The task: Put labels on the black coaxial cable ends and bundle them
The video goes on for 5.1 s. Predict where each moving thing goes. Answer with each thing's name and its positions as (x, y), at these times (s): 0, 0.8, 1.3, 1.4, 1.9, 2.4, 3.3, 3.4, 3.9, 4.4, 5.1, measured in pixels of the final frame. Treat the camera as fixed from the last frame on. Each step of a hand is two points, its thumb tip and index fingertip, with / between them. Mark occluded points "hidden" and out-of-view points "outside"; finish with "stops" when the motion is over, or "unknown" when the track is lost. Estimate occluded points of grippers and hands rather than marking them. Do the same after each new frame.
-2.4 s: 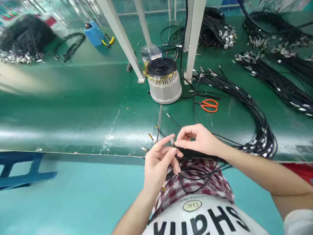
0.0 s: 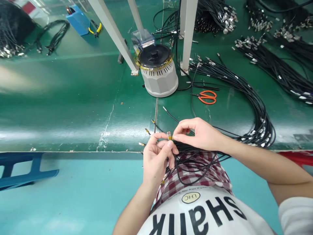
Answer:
single black coaxial cable: (175, 155) (178, 161) (178, 161) (178, 162) (177, 161) (177, 161) (178, 153) (178, 153) (172, 148) hidden hidden
single black coaxial cable: (175, 118) (175, 118) (175, 118) (175, 118) (175, 118) (175, 118) (175, 118) (175, 118) (173, 118) (164, 128) (163, 136)
yellow tape label: (170, 138) (171, 141) (171, 140) (171, 141) (170, 140) (170, 139) (171, 142) (171, 142) (161, 142) hidden hidden
left hand: (172, 141)/(168, 138) (175, 144)/(170, 144) (175, 145)/(170, 145) (175, 145)/(170, 145) (172, 142)/(170, 145) (175, 145)/(170, 145) (176, 146)/(172, 146) (176, 147)/(172, 148) (164, 143)/(161, 145) (156, 127)/(157, 120) (162, 127)/(168, 128)
right hand: (175, 138)/(175, 141) (173, 141)/(177, 142) (174, 141)/(177, 142) (174, 141)/(177, 142) (173, 141)/(176, 143) (176, 140)/(175, 141) (173, 143)/(174, 143) (172, 146)/(173, 144) (170, 125)/(175, 125) (170, 137)/(175, 136) (170, 37)/(176, 51)

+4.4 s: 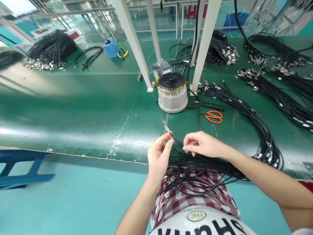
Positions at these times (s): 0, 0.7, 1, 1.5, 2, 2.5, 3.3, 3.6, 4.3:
single black coaxial cable: (179, 143) (179, 150) (179, 149) (179, 150) (185, 152) (186, 153) (187, 152) (187, 155) (186, 156)
yellow tape label: hidden hidden (185, 81) (184, 111) (182, 144) stops
left hand: (173, 142)/(173, 135) (179, 142)/(183, 143) (179, 142)/(182, 143) (178, 146)/(177, 138) (184, 151)/(179, 138) (185, 152)/(180, 139) (186, 152)/(181, 140) (181, 149)/(181, 141) (186, 153)/(180, 153)
right hand: (184, 151)/(187, 151) (189, 73)/(191, 81) (184, 79)/(188, 85) (184, 112)/(185, 113) (183, 149)/(185, 145) (183, 147)/(186, 146) (184, 145)/(186, 146) (183, 148)/(187, 147) (184, 146)/(184, 147)

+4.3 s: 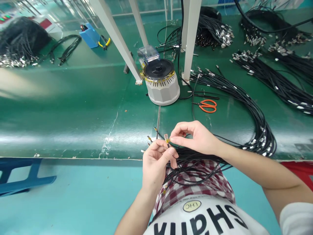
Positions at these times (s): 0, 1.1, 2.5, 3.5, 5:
single black coaxial cable: hidden hidden hidden (191, 129) (176, 140)
left hand: (174, 148)/(168, 149) (173, 147)/(170, 146) (225, 179)/(222, 144) (230, 210)/(242, 207) (172, 123)/(177, 126)
right hand: (171, 142)/(172, 142) (168, 144)/(169, 142) (295, 199)/(284, 203) (190, 139)/(184, 143) (171, 71)/(173, 73)

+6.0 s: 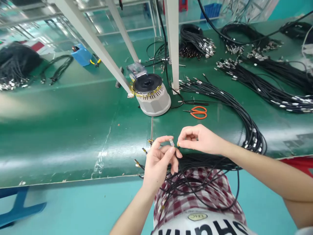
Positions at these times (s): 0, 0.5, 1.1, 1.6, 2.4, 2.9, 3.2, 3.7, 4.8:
single black coaxial cable: (177, 155) (182, 157) (181, 158) (180, 160) (181, 161) (183, 164) (184, 163) (185, 165) (185, 167)
left hand: (174, 148)/(172, 139) (180, 151)/(180, 138) (180, 149)/(180, 140) (178, 148)/(179, 140) (183, 152)/(175, 147) (181, 150)/(179, 154) (181, 150)/(180, 151) (182, 154)/(181, 155) (183, 155)/(186, 156)
right hand: (179, 145)/(180, 146) (181, 147)/(184, 148) (182, 147)/(184, 149) (183, 137)/(180, 143) (183, 146)/(182, 148) (180, 145)/(179, 147) (180, 146)/(180, 147) (181, 150)/(179, 147) (185, 142)/(181, 146)

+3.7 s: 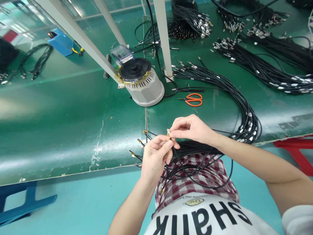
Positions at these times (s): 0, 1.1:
right hand: (171, 137)/(170, 135) (175, 129)/(172, 134)

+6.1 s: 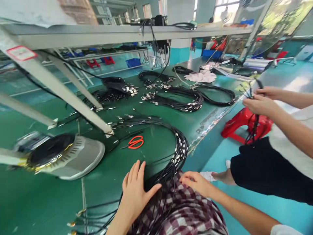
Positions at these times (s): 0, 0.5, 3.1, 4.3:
bundle of black coaxial cables: (180, 150) (177, 156) (186, 204) (167, 153)
left hand: (154, 182)/(145, 165) (157, 197)/(157, 178) (161, 175)/(157, 176) outside/(71, 227)
right hand: (182, 180)/(182, 185) (158, 202)/(159, 209) unknown

